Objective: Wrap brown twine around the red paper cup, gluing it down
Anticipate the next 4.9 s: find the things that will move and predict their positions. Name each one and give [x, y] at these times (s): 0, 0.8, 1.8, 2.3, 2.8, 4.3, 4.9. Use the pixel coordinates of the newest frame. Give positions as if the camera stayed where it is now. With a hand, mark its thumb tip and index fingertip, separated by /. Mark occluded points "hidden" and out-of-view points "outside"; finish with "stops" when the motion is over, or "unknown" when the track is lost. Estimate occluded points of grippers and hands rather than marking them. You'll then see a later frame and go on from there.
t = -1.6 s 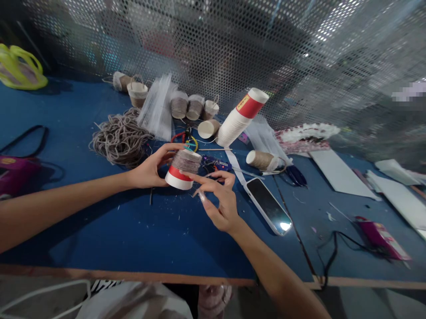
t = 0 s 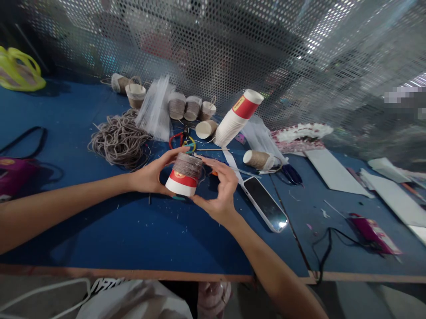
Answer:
red paper cup partly wrapped in twine: [184, 175] [182, 157] [171, 147] [176, 153] stops
blue hot glue gun: [214, 164] [214, 164] [231, 157] [219, 161] stops
left hand: [177, 196]/[190, 150] [177, 177]/[176, 140] [169, 167]/[160, 131] [174, 171]/[173, 135] stops
right hand: [189, 191]/[213, 166] [205, 197]/[202, 192] [220, 164]/[249, 164] [210, 172]/[237, 168] [209, 174]/[234, 167] [213, 172]/[237, 167] [214, 173]/[238, 166]

